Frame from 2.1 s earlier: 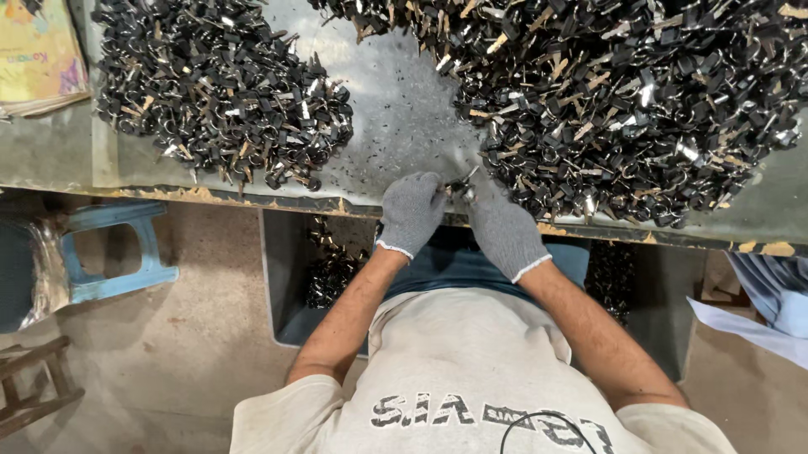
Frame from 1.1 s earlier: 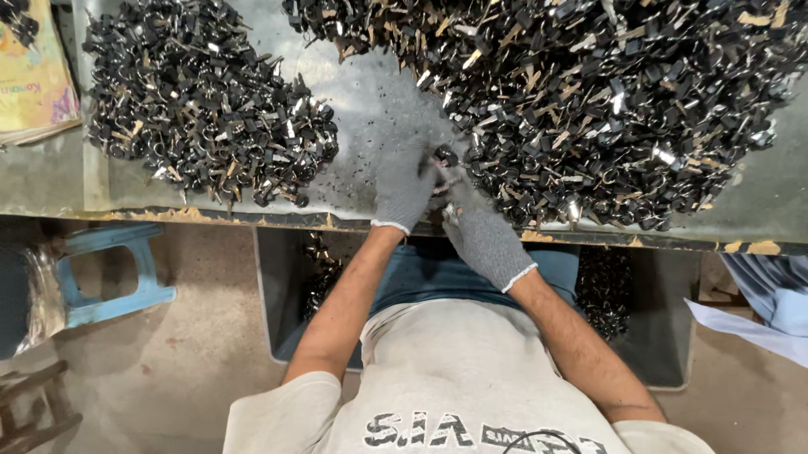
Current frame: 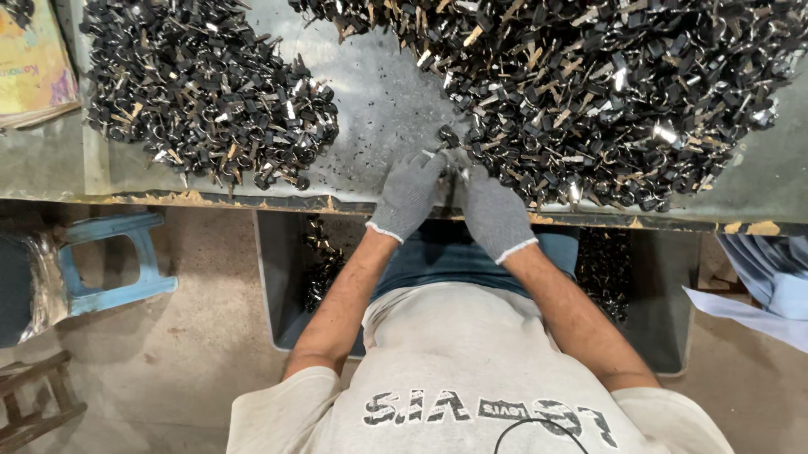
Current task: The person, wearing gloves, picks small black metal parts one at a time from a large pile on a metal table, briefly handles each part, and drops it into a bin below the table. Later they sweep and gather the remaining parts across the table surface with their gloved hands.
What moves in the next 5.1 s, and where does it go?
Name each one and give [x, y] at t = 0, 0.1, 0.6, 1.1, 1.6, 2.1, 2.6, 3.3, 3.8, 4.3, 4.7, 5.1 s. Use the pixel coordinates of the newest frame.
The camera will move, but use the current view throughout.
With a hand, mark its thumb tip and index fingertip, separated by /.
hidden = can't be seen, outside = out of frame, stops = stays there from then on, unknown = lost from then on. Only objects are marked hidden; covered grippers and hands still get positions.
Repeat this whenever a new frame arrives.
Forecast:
small trimming knife: [463, 175] [458, 184] hidden hidden hidden [454, 186] [443, 190] [456, 183] [454, 182] stops
black-headed keys on a ring: [443, 164] [436, 164] [437, 158] [443, 164] [442, 164] [440, 181] [440, 166] [445, 170] [441, 163] hidden hidden hidden
black-headed keys on a ring: [447, 135] [447, 135] [447, 135] [447, 135] [447, 135] [447, 135] [447, 135] [447, 135] [447, 135] [459, 138] [459, 165] [445, 164]
left hand: [440, 178]/[444, 156] [432, 177]/[433, 158] [433, 182]/[437, 169] [435, 182]/[439, 169] [429, 186]/[438, 170] [431, 186]/[429, 176] [430, 191]/[435, 168] [427, 186]/[431, 169] [429, 184]/[434, 176] [449, 147]/[452, 120] [448, 177]/[456, 158] [430, 182]/[433, 163]
right hand: [467, 189]/[479, 177] [458, 197]/[462, 150] [453, 188]/[462, 179] [457, 181]/[463, 165] [448, 196]/[456, 184] [457, 203]/[463, 155] [449, 199]/[448, 162] [454, 202]/[449, 195] [453, 194]/[463, 160] [447, 193]/[443, 154] [459, 196]/[472, 188] [449, 188]/[457, 171]

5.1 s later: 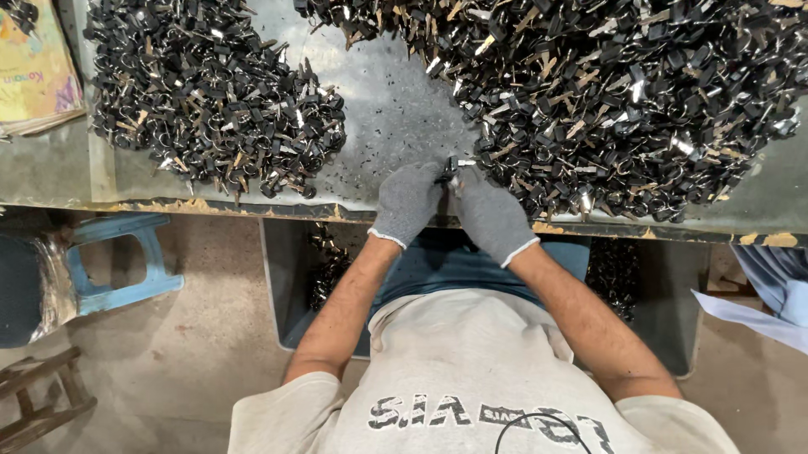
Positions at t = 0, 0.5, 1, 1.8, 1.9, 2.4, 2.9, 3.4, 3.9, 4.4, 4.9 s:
small trimming knife: [456, 185] [463, 186] [461, 191] [457, 198] [457, 199] [454, 204] [472, 189] [464, 191] [457, 193] [451, 186] [458, 192]
left hand: [437, 187]/[441, 168] [441, 190]/[442, 176] [435, 192]/[444, 170] [432, 190]/[437, 170] [434, 192]/[441, 168] [430, 183]/[423, 156] [433, 195]/[437, 177] [434, 188]/[439, 169] [427, 183]/[432, 161] [459, 96]/[462, 79] [456, 178]/[454, 168]
right hand: [457, 193]/[465, 177] [462, 204]/[460, 195] [458, 201]/[468, 192] [462, 209]/[472, 160] [450, 197]/[463, 168] [459, 216]/[472, 165] [466, 201]/[476, 185] [456, 183]/[468, 148] [460, 204]/[467, 153] [451, 205]/[460, 167] [464, 214]/[473, 161]

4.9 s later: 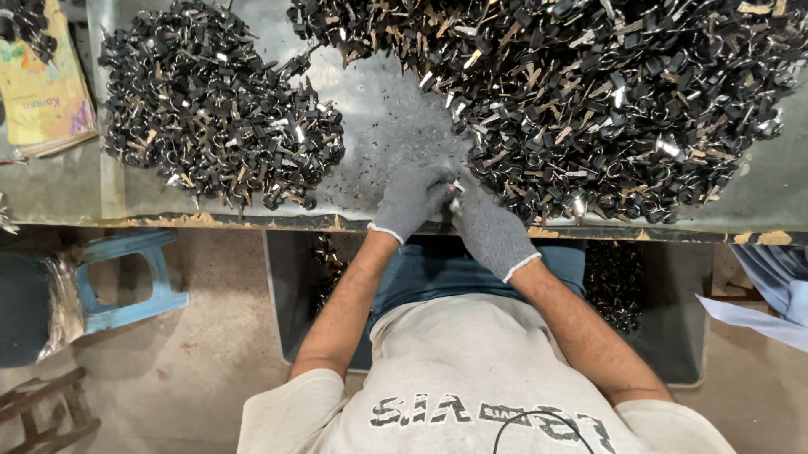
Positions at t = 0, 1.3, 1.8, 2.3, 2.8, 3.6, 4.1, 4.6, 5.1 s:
black-headed keys on a ring: hidden hidden hidden [441, 152] [450, 171] stops
left hand: [453, 188]/[451, 178] [430, 202]/[428, 171] [430, 204]/[423, 180] [457, 185]/[455, 173] [449, 193]/[444, 174] [436, 197]/[439, 183] [432, 198]/[437, 188] [432, 198]/[441, 187] [435, 195]/[434, 192]
right hand: [462, 223]/[470, 172] [461, 207]/[469, 170] [454, 209]/[459, 198] [465, 224]/[463, 176] [456, 221]/[465, 191] [466, 209]/[466, 185] [456, 203]/[467, 187] [452, 212]/[458, 207] [457, 204]/[460, 196]

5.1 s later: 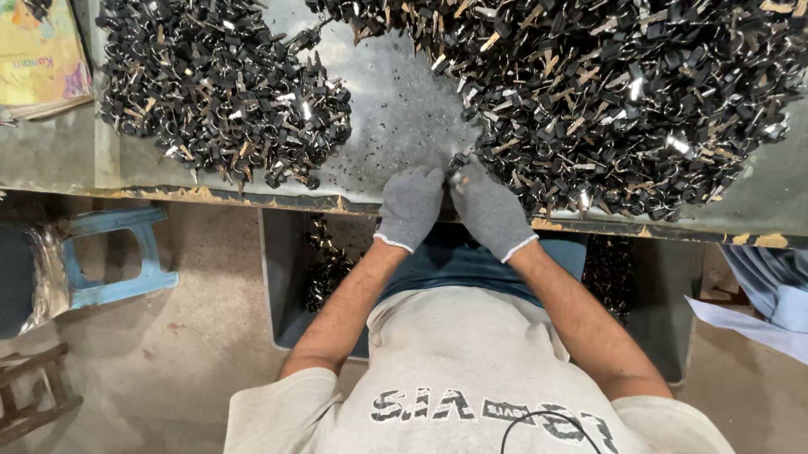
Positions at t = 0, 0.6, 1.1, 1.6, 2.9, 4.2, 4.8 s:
small trimming knife: [457, 180] [465, 181] [465, 184] [470, 186] [474, 185] stops
large pile of black keys: [616, 95] [616, 95] [616, 95] [616, 95] [616, 95] [616, 95] [613, 54]
left hand: [438, 183]/[437, 179] [442, 190]/[440, 189] [334, 71]/[319, 50] [326, 41]/[308, 22] [340, 58]/[295, 26] [406, 117]/[382, 82] [376, 35]/outside
right hand: [459, 193]/[463, 185] [468, 194]/[475, 156] [464, 196]/[472, 163] [466, 199]/[474, 163] [466, 199]/[484, 186] [465, 196]/[480, 167] [469, 199]/[483, 184]

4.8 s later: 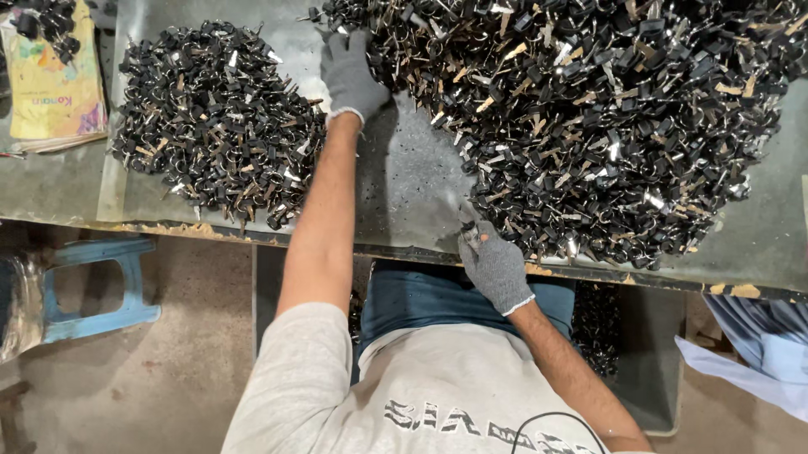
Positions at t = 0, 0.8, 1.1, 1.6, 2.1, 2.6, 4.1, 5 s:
small trimming knife: [468, 226] [468, 224] [468, 223] [469, 227] [471, 228] [474, 238] [471, 237] [474, 249]
large pile of black keys: [593, 124] [587, 126] [585, 126] [583, 132] stops
left hand: [379, 90]/[368, 31] [450, 134]/[426, 83] [467, 158]/[446, 112] [474, 151]/[465, 106] [436, 165]/[417, 135] [513, 149]/[485, 104] [488, 149]/[487, 115] [381, 53]/[336, 41]

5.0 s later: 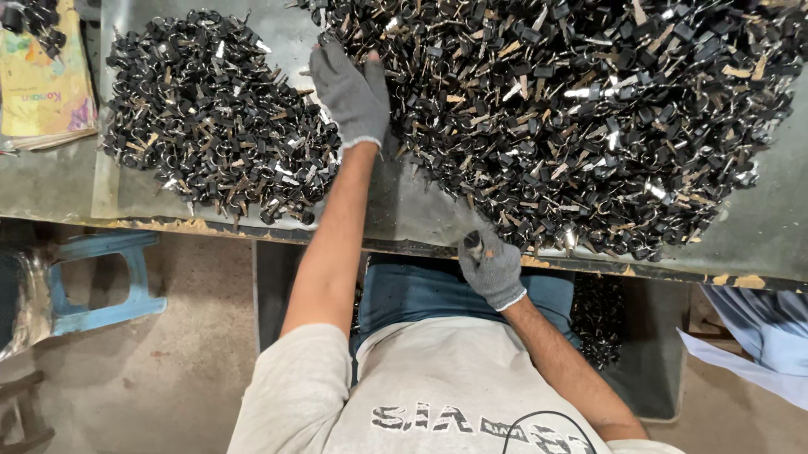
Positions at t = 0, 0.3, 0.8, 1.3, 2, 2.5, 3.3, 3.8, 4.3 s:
small trimming knife: [472, 241] [473, 247] [471, 251] [474, 244] [470, 229] [467, 218] [490, 255] [496, 281] [486, 270]
small pile of black keys: [217, 119] [217, 119] [217, 119] [217, 119] [217, 119] [227, 133] [245, 134] [258, 128] [269, 122]
left hand: [374, 40]/[328, 29] [407, 25]/outside outside outside [332, 208]/[301, 203] [131, 124]/[74, 148] [173, 40]/[106, 16] unknown
right hand: [460, 243]/[475, 226] [461, 245]/[475, 227] [461, 254]/[473, 236] [463, 245]/[477, 230] [461, 238]/[476, 219] [458, 226]/[470, 205] [478, 251]/[487, 247] [483, 278]/[489, 276] [475, 268]/[484, 268]

